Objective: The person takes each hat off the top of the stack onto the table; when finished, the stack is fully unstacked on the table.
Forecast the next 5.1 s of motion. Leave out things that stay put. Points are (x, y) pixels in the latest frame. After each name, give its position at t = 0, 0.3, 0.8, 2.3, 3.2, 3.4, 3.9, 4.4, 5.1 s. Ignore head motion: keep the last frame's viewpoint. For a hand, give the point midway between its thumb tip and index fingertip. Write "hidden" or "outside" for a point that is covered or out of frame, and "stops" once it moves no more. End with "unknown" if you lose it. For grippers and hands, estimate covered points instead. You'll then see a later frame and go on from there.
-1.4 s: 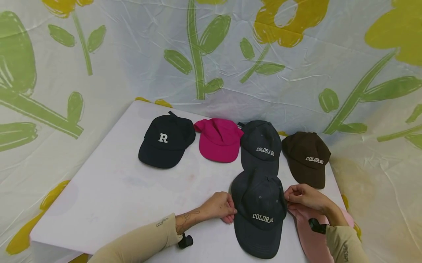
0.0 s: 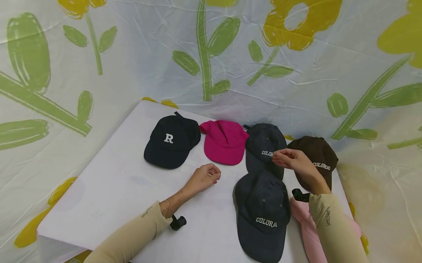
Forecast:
left hand: (221, 176) (216, 171) (203, 160) (160, 146) (158, 144) (157, 144) (155, 142) (151, 142) (152, 145)
right hand: (277, 155) (266, 147) (246, 137) (202, 137) (198, 140) (199, 139) (195, 140) (193, 140) (196, 136)

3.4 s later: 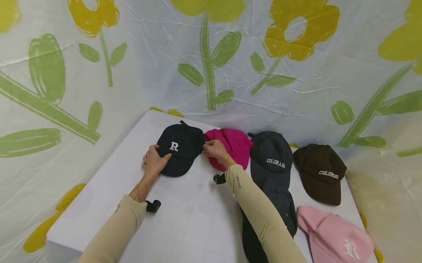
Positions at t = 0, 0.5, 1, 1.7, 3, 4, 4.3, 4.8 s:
black cap with white R: (179, 149) (179, 150) (178, 151) (178, 152) (192, 161) (198, 181) (200, 186) (200, 196)
left hand: (163, 150) (161, 149) (158, 149) (159, 151) (168, 162) (172, 181) (174, 186) (175, 193)
right hand: (204, 146) (200, 147) (198, 147) (201, 143) (219, 150) (226, 169) (228, 174) (227, 184)

